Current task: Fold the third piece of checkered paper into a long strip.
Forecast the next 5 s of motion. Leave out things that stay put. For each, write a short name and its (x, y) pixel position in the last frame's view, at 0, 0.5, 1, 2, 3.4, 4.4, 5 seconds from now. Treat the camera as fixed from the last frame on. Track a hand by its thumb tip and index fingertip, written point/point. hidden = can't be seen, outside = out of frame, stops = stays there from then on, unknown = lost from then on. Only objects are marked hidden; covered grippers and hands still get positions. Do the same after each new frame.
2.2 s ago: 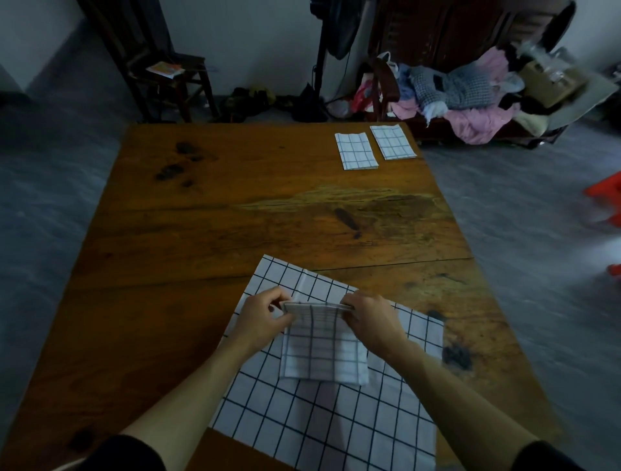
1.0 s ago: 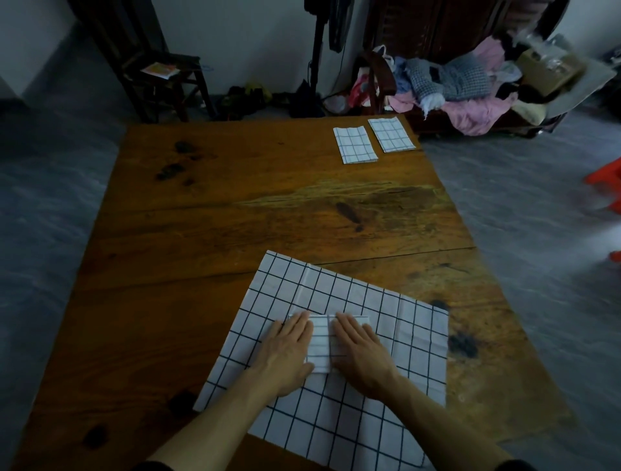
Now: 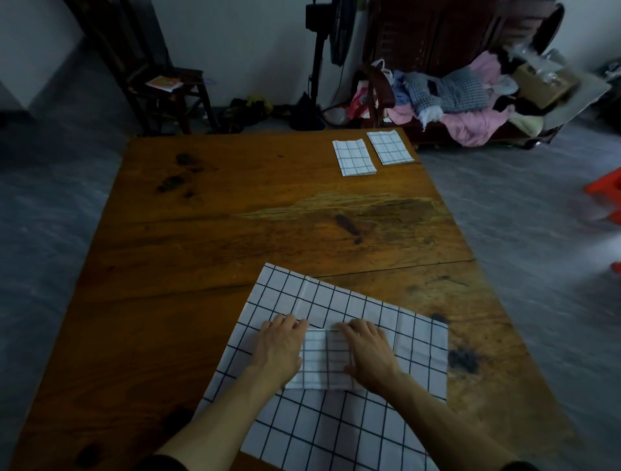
white checkered paper: (324, 359) (325, 363) (338, 343) outside outside outside outside
left hand: (303, 353)/(306, 318) (301, 339)/(304, 333) (317, 328)/(314, 327) outside outside outside outside
right hand: (340, 367)/(335, 322) (344, 342)/(344, 332) (368, 331)/(367, 334) outside outside outside outside

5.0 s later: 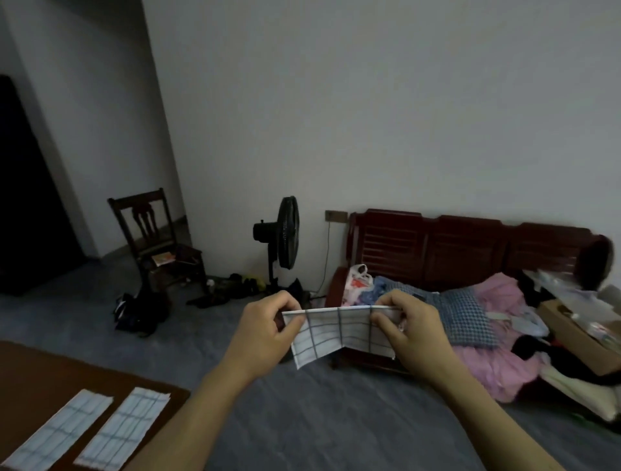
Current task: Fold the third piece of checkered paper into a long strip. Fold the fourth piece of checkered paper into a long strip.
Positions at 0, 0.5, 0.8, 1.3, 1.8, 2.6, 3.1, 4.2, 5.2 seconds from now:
white checkered paper: (342, 330) (288, 260) (243, 243) (192, 238) (158, 232) (53, 251) (33, 271) (11, 372) (22, 369)
left hand: (302, 315)/(300, 321) (261, 252)/(259, 254) (220, 236)/(219, 236) (173, 234)/(172, 235) (141, 227)/(142, 228) (32, 255)/(28, 253) (23, 293)/(31, 291) outside (49, 381)/(41, 398)
right hand: (374, 317)/(377, 317) (305, 245)/(306, 245) (261, 231)/(261, 230) (205, 231)/(207, 230) (167, 233)/(170, 231) (38, 259)/(39, 257) (13, 281)/(17, 279) outside (2, 391)/outside

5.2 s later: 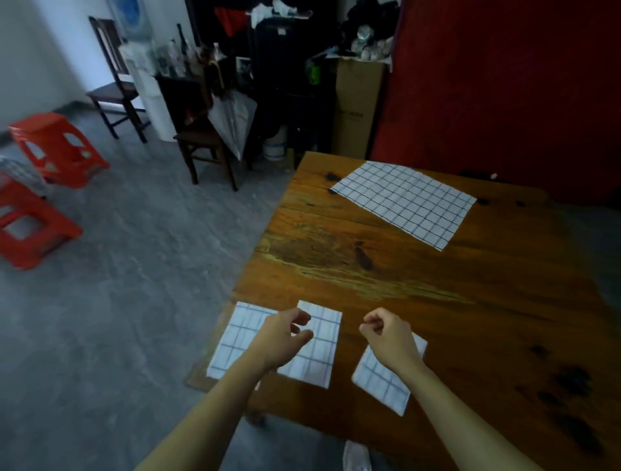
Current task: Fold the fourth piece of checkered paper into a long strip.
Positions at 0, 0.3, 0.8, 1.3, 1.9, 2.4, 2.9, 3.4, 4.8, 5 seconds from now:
left hand: (311, 328)/(309, 315) (202, 341)/(205, 324) (93, 296)/(92, 281) (79, 200)/(82, 189) (108, 144)/(114, 139) (188, 107)/(193, 102) (238, 88)/(243, 86) (276, 80)/(281, 79) (382, 95)/(388, 98) (385, 110)/(391, 113)
right hand: (361, 324)/(364, 321) (258, 333)/(262, 325) (133, 283)/(145, 270) (120, 198)/(128, 190) (133, 139)/(142, 134) (205, 103)/(213, 101) (251, 89)/(259, 87) (288, 88)/(296, 88) (370, 110)/(376, 113) (373, 127)/(378, 131)

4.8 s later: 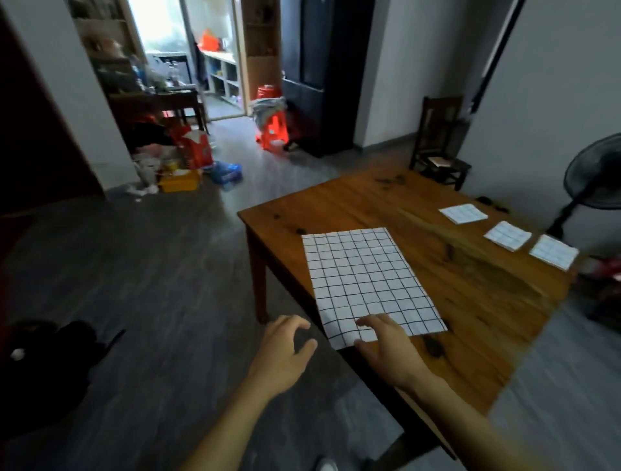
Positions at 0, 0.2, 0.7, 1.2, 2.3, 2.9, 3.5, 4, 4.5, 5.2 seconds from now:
white checkered paper: (365, 279) (365, 279) (365, 279) (365, 279) (340, 260) (336, 248) (338, 251) (341, 257) (341, 262) (341, 262)
left hand: (315, 337)/(312, 323) (333, 318)/(331, 305) (357, 325)/(354, 309) (358, 347)/(355, 322) (305, 261)/(306, 258) (291, 227)/(291, 224) (313, 202)/(313, 203) (323, 201)/(324, 201) (328, 222)/(331, 220) (325, 260)/(332, 246)
right hand: (355, 339)/(357, 320) (365, 322)/(369, 306) (382, 336)/(381, 320) (373, 350)/(377, 322) (374, 299)/(367, 298) (370, 257)/(369, 254) (383, 231)/(379, 231) (384, 231)/(385, 227) (352, 245)/(362, 237) (338, 267)/(357, 252)

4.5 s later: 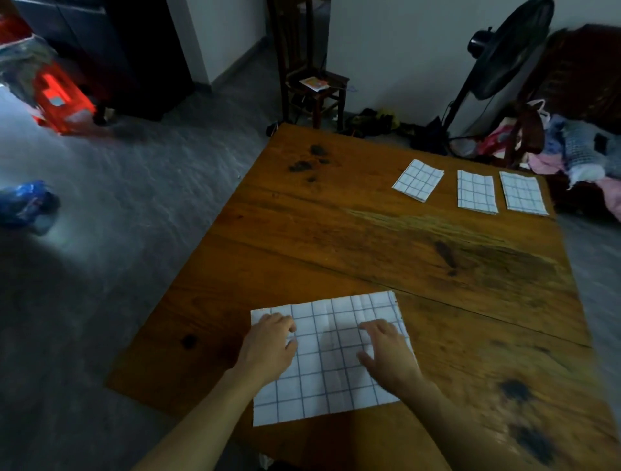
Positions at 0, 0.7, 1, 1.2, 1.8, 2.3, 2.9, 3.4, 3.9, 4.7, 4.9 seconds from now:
white checkered paper: (328, 355) (328, 355) (328, 355) (328, 355) (331, 357) (322, 361) (322, 383) (355, 449) (378, 470) (374, 453) (381, 441)
left hand: (300, 333)/(299, 321) (333, 403)/(323, 360) (321, 410)/(310, 364) (307, 414)/(294, 368) (277, 420)/(283, 384) (240, 457)/(260, 439) outside outside outside (336, 396)/(333, 402) (348, 381)/(349, 383)
right hand: (357, 349)/(358, 320) (355, 398)/(362, 345) (378, 398)/(383, 348) (391, 394)/(390, 350) (382, 398)/(375, 370) (297, 455)/(301, 410) outside/(325, 447) outside outside outside/(434, 468) (445, 459)/(447, 449)

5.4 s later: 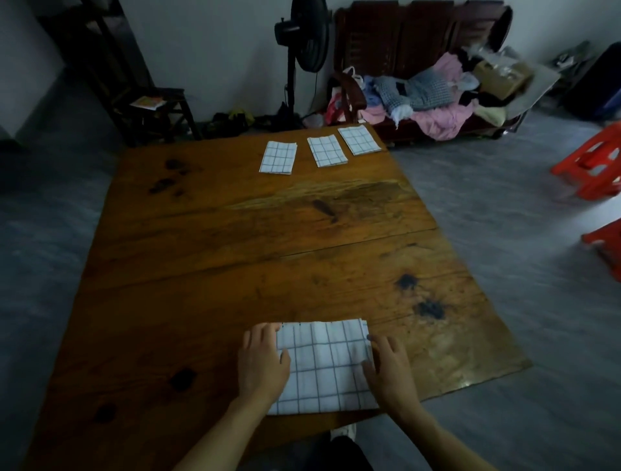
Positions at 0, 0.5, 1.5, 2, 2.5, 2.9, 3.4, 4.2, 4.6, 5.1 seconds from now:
white checkered paper: (324, 366) (327, 362) (327, 362) (327, 362) (327, 362) (329, 363) (328, 357) (283, 356) (264, 345) (248, 369)
left hand: (286, 349)/(279, 324) (311, 410)/(309, 390) (331, 396)/(333, 376) (291, 400)/(299, 374) (282, 419)/(291, 394) (291, 393)/(301, 380) (291, 389)/(295, 378) (271, 347)/(275, 347) (240, 342)/(238, 340) (221, 342)/(224, 338)
right hand: (365, 361)/(367, 337) (347, 398)/(346, 365) (362, 401)/(364, 375) (382, 402)/(379, 373) (375, 408)/(361, 379) (357, 416)/(348, 389) (347, 409)/(346, 386) (321, 360)/(324, 346) (313, 347)/(314, 345) (321, 344)/(319, 341)

